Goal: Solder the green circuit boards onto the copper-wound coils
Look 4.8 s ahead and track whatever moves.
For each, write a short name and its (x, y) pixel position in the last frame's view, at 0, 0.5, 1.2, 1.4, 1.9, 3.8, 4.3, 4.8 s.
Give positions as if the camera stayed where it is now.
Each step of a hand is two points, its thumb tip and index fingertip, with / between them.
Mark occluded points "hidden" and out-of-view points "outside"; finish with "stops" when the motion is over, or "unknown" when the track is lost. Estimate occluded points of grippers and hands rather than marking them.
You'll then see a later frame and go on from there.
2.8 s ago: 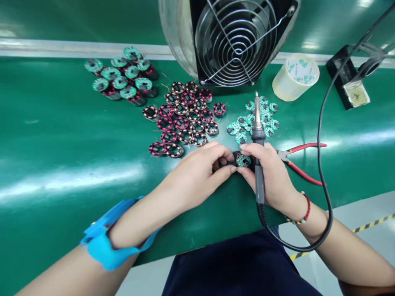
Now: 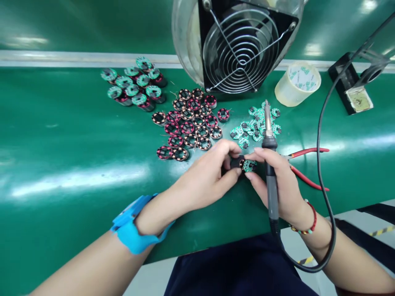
soldering iron: (270, 166) (276, 170) (288, 179) (288, 183) (275, 182) hidden (301, 131) (289, 134)
copper coil with green circuit board: (246, 164) (250, 164) (254, 168) (255, 173) (242, 161) hidden hidden hidden
bunch of coils with green boards: (124, 87) (124, 87) (124, 87) (124, 87) (124, 87) (124, 79) (110, 77) outside
left hand: (238, 169)/(242, 160) (243, 169)/(247, 164) (250, 164)/(256, 152) (254, 167)/(262, 159) (240, 160)/(244, 150) (162, 97)/(157, 81) (147, 94)/(141, 89) (151, 30)/(141, 15)
right hand: (249, 172)/(249, 150) (254, 173)/(261, 152) (258, 179)/(270, 162) (258, 183)/(267, 169) (251, 180)/(249, 166) unknown

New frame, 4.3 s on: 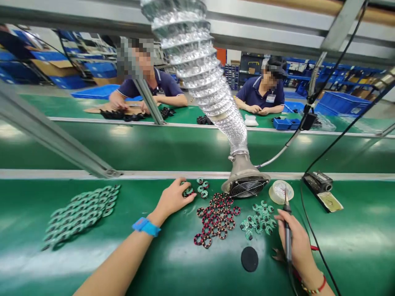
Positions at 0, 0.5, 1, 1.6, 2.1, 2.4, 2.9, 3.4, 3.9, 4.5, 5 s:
soldering iron: (288, 226) (285, 224) (286, 229) (285, 230) (287, 224) (297, 230) (296, 264) (268, 271) (264, 270) (260, 272) (267, 265)
bunch of coils with green boards: (186, 189) (202, 156) (172, 165) stops
small bunch of coils with green boards: (202, 187) (202, 187) (202, 187) (210, 176) (211, 159) (201, 167) stops
red copper-wound coil: hidden hidden hidden hidden hidden (198, 240) (198, 242) (248, 277) (250, 274) (248, 277) (251, 273)
left hand: (195, 192)/(191, 188) (206, 159)/(203, 154) (201, 187)/(200, 170) (213, 177)/(212, 171) (207, 159)/(204, 154) (181, 207)/(180, 204) (203, 248)/(206, 238) (239, 280)/(248, 264) (243, 267)/(236, 286) (241, 280)/(243, 281) (245, 269)/(241, 278)
right hand: (280, 223)/(278, 212) (275, 224)/(275, 213) (275, 225)/(276, 213) (275, 224)/(276, 212) (277, 222)/(280, 208) (287, 220)/(287, 209) (278, 251)/(275, 234) (250, 287)/(252, 254) (248, 284)/(248, 254) (250, 291)/(247, 254) (246, 287)/(255, 246)

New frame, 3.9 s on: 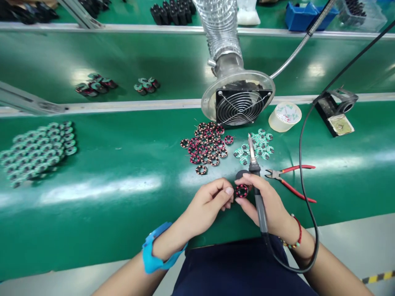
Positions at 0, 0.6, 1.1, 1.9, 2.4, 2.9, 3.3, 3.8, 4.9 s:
soldering iron: (257, 187) (253, 189) (261, 183) (261, 184) (256, 191) (258, 184) (257, 174) (266, 170) (281, 170)
red copper-wound coil: (242, 191) (240, 193) (244, 190) (244, 191) (241, 192) (243, 189) (245, 179) stops
left hand: (234, 186)/(228, 200) (233, 195)/(236, 196) (237, 188)/(233, 194) (232, 181)/(233, 181) (232, 188)/(233, 194) (241, 190)/(234, 200) (221, 164)/(219, 170) (236, 153)/(236, 154) (242, 186)/(249, 174)
right hand: (240, 198)/(239, 176) (242, 202)/(238, 176) (238, 199)/(249, 169) (246, 198)/(248, 172) (244, 198)/(239, 179) (246, 195)/(242, 177) (248, 183)/(243, 168) (255, 179)/(254, 160) (262, 176)/(268, 153)

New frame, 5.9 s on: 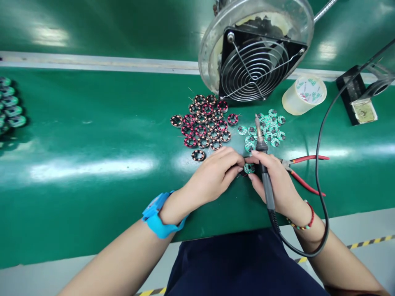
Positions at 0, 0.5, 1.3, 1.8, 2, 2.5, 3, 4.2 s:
soldering iron: (265, 168) (263, 165) (279, 168) (307, 188) (305, 201) (299, 199) (302, 196) (265, 178)
right hand: (251, 173)/(247, 154) (250, 171)/(250, 150) (262, 168)/(265, 149) (283, 182)/(294, 171) (288, 200)/(290, 192) (279, 195)/(280, 185) (278, 194)/(287, 178) (251, 182)/(247, 163)

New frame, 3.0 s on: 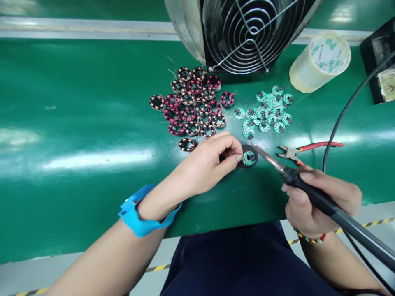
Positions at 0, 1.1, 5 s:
soldering iron: (316, 195) (268, 172) hidden
right hand: (283, 190)/(296, 172) (250, 176)/(245, 154) unknown

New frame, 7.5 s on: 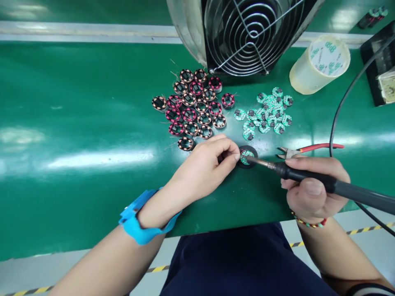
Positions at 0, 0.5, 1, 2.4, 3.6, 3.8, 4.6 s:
soldering iron: hidden hidden (315, 165) (281, 163) (270, 171) (269, 174) (294, 156)
red copper-wound coil: (247, 159) (246, 159) (247, 158) (244, 159) (245, 165) (245, 165) (120, 93)
round green circuit board: (247, 157) (246, 157) (247, 157) (258, 158) (246, 163) (245, 162) (116, 85)
left hand: (235, 154)/(236, 163) (235, 153)/(236, 162) (234, 153)/(236, 162) (246, 163)/(248, 158) (249, 159)/(267, 154) (245, 163)/(254, 146) (168, 111)/(168, 97)

